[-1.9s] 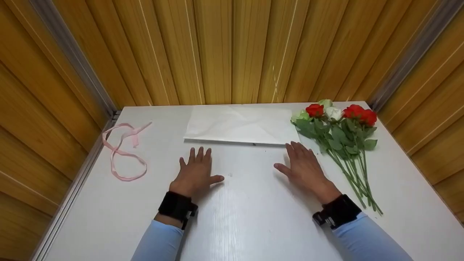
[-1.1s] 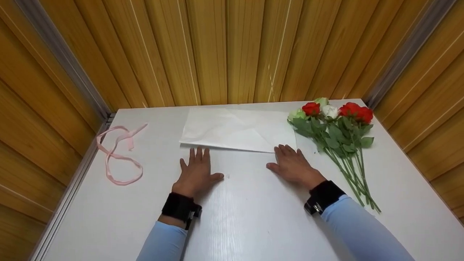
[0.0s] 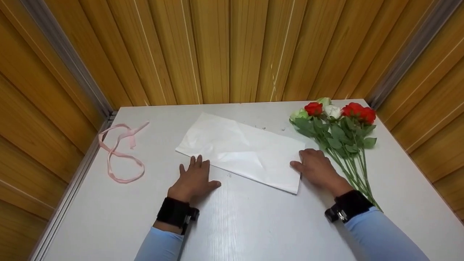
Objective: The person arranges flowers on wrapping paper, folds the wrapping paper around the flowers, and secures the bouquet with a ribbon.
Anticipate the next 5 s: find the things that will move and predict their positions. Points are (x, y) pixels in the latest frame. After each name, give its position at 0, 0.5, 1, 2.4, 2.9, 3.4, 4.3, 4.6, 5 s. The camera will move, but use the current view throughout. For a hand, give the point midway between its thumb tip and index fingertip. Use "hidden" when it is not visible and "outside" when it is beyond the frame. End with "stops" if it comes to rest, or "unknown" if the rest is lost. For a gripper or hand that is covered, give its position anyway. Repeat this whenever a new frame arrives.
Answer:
white wrapping paper: (244, 152) (244, 152) (243, 152) (250, 141) (251, 134) (243, 137) (230, 166) (230, 170) (232, 170)
left hand: (217, 174) (218, 174) (218, 174) (225, 171) (209, 169) (189, 161) (141, 145) (160, 159) (183, 171)
right hand: (299, 163) (301, 157) (296, 158) (306, 146) (308, 145) (297, 152) (268, 204) (279, 183) (286, 178)

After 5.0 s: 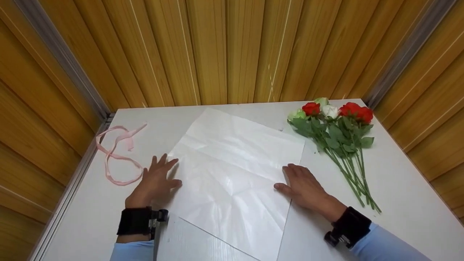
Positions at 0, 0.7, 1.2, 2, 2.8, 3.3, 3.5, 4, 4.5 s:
white wrapping paper: (231, 171) (239, 167) (239, 167) (240, 170) stops
left hand: (181, 173) (193, 185) (203, 186) (204, 186) (206, 186) (206, 185) (206, 185) (210, 184) (214, 189)
right hand: (285, 179) (285, 155) (285, 161) (285, 177) (292, 177) (292, 176) (294, 175) (326, 166) (348, 174)

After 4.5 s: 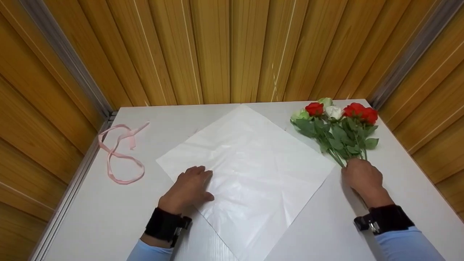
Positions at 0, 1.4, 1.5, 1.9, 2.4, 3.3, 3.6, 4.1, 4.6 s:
red rose: (336, 147) (252, 134) (246, 136) (241, 136) (223, 129) (225, 138) stops
left hand: (216, 189) (248, 159) (249, 160) (250, 163) (235, 152) (234, 155) stops
right hand: (352, 176) (257, 163) (251, 166) (247, 168) (262, 164) (262, 169) (262, 170) (262, 170) (268, 168)

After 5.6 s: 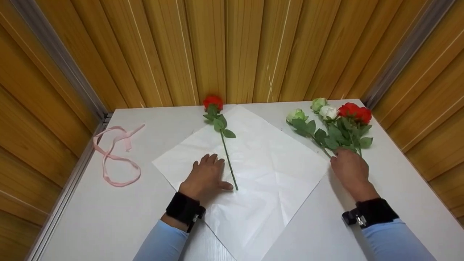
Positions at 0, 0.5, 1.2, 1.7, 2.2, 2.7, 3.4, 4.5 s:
pale green leafy rose: (322, 148) (322, 148) (311, 119) (267, 116) (253, 128) (235, 132) (232, 137) (232, 136)
left hand: (231, 179) (231, 180) (234, 170) (261, 162) (259, 165) (241, 158) stops
right hand: (337, 161) (347, 173) (323, 147) (271, 146) (258, 154) (261, 160) (262, 163) (285, 162)

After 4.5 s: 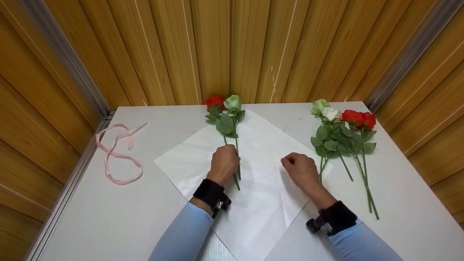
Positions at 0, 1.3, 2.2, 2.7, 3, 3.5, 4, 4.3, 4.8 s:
white rose: (323, 150) (335, 150) (338, 147) (308, 133) (276, 126) (250, 139) (244, 140) stops
left hand: (241, 160) (229, 179) (228, 177) stops
right hand: (287, 163) (347, 177) (352, 171) (317, 152) (279, 144) (254, 152) (247, 156) stops

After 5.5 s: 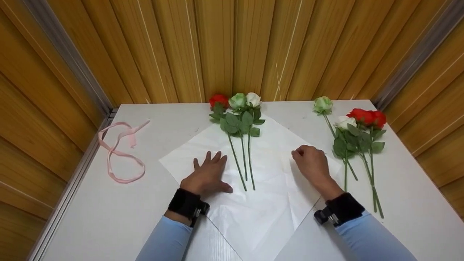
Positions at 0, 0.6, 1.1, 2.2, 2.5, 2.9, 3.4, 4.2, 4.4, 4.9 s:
red rose: (364, 155) (364, 155) (364, 155) (364, 155) (364, 155) (362, 156) (365, 153) (307, 130) (287, 134) (265, 140)
right hand: (299, 156) (352, 173) (363, 182) (354, 173) (358, 176) (377, 181) (372, 175) (311, 145) (291, 146) (269, 153)

